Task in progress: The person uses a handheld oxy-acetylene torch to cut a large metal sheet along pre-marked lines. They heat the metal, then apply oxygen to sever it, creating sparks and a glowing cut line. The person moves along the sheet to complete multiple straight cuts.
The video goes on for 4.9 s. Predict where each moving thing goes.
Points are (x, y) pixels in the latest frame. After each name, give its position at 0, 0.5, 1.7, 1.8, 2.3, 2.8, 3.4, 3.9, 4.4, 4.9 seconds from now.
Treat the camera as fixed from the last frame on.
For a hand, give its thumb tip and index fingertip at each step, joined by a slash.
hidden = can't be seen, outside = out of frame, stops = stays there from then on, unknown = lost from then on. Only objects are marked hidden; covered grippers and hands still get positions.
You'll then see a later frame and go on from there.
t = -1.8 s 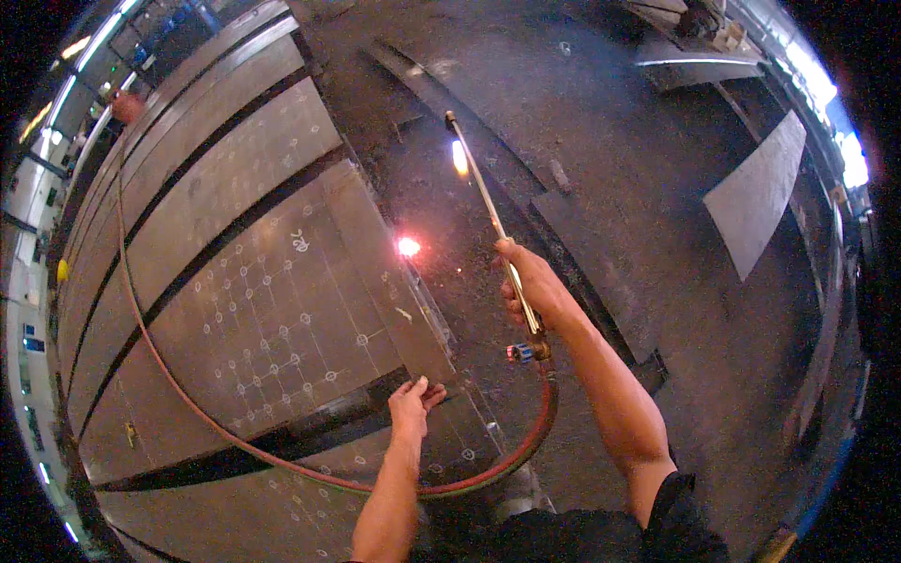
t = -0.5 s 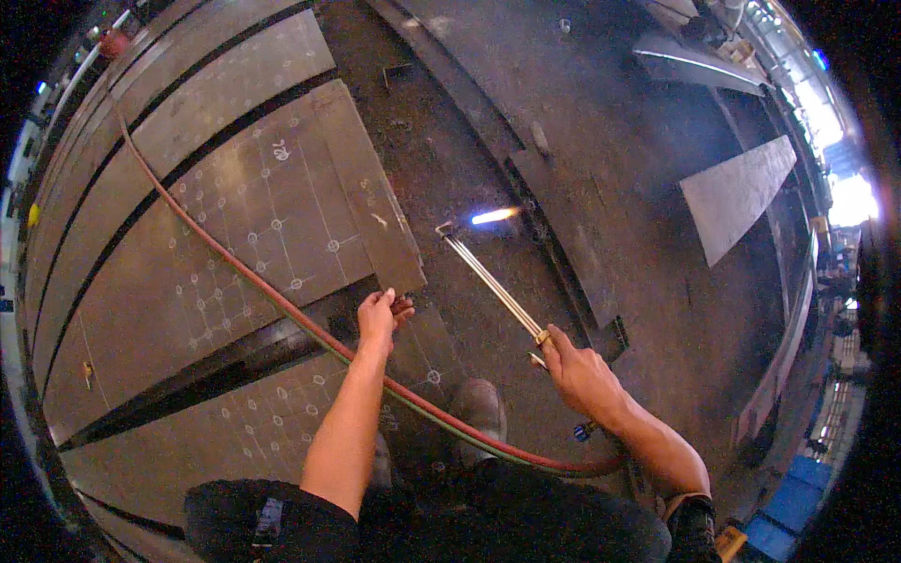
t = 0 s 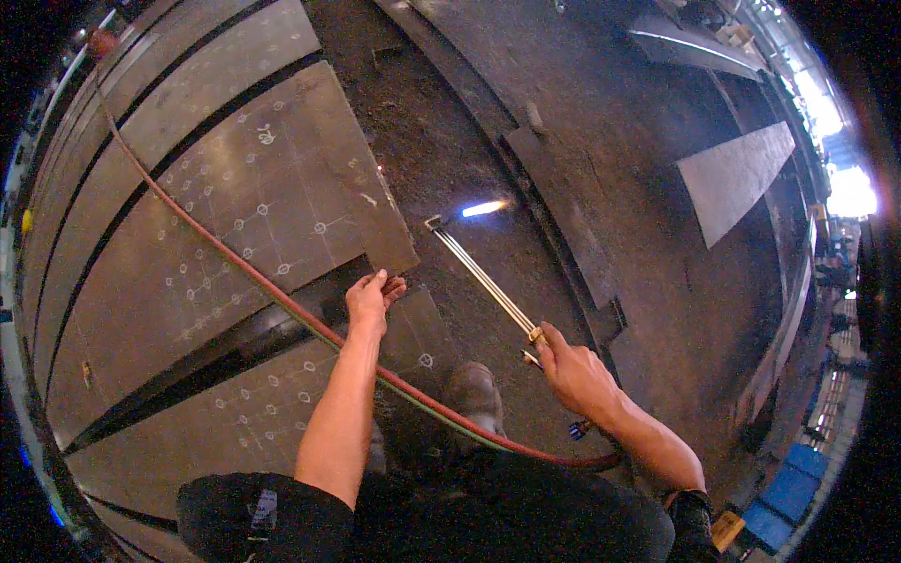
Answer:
oxy-acetylene cutting torch: (524, 324) (526, 319) (486, 190) (500, 172) (525, 112) (442, 177) (502, 143) (403, 80) (362, 111) (366, 112)
red and green twin gas hose: (307, 320) (307, 315) (291, 309) (318, 334) (221, 412) (165, 442) (165, 413) (163, 455) (176, 435) (176, 431)
left hand: (382, 270)/(386, 274) (384, 273)/(388, 277) (416, 332)/(403, 334) (431, 391)/(417, 376) (297, 478)/(289, 458) (244, 505)/(233, 487) (231, 482)/(228, 461) (265, 483)/(235, 465) (283, 470)/(262, 451) (281, 468)/(257, 457)
right hand: (544, 347)/(551, 328) (542, 340)/(549, 318) (480, 214)/(507, 214) (497, 192)/(518, 206) (535, 103)/(524, 143) (449, 161)/(452, 202) (514, 119)/(508, 180) (415, 56)/(395, 91) (358, 94)/(363, 125) (361, 95)/(365, 125)

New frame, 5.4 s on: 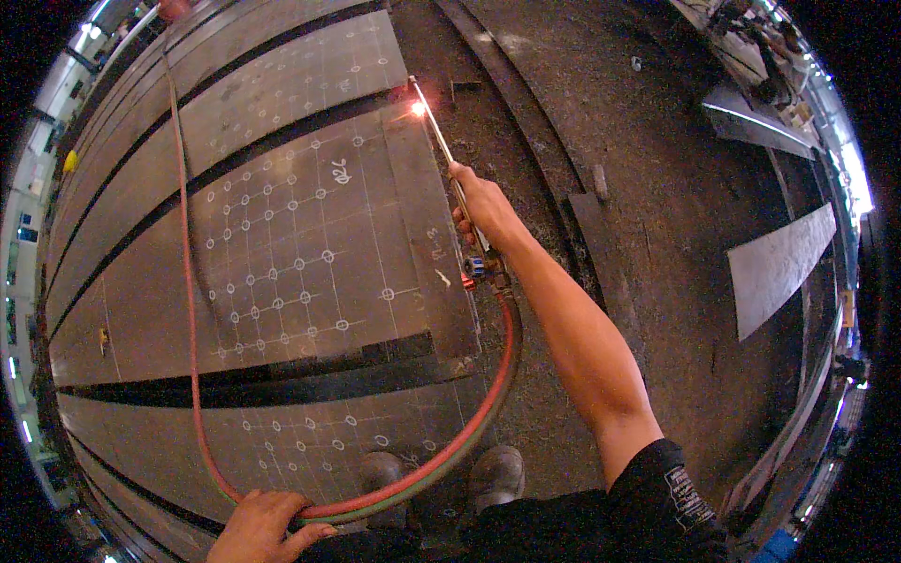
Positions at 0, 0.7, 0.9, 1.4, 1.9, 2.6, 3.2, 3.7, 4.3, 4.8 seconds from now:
oxy-acetylene cutting torch: (458, 183) (450, 170) (391, 178) (363, 248) (365, 247) (502, 105) (561, 190) (539, 204) (500, 175) (459, 183)
red and green twin gas hose: (225, 487) (202, 489) (154, 493) (119, 490) (127, 491) (199, 495) (293, 494) (301, 484) (287, 475) (278, 483)
left hand: (335, 535)/(300, 520) (309, 544)/(273, 525) (229, 534)/(212, 525) (144, 518)/(149, 539) (154, 523)/(157, 540) (261, 548)/(245, 530) (398, 545)/(369, 524) (402, 528)/(376, 508) (391, 516)/(372, 496) (378, 520)/(358, 495)
right hand: (457, 165)/(455, 199) (432, 178)/(444, 193) (383, 187)/(382, 200) (368, 248)/(342, 254) (368, 249)/(342, 255) (520, 67)/(481, 105) (575, 163)/(543, 199) (547, 178)/(526, 215) (503, 157)/(493, 191) (459, 166)/(454, 195)

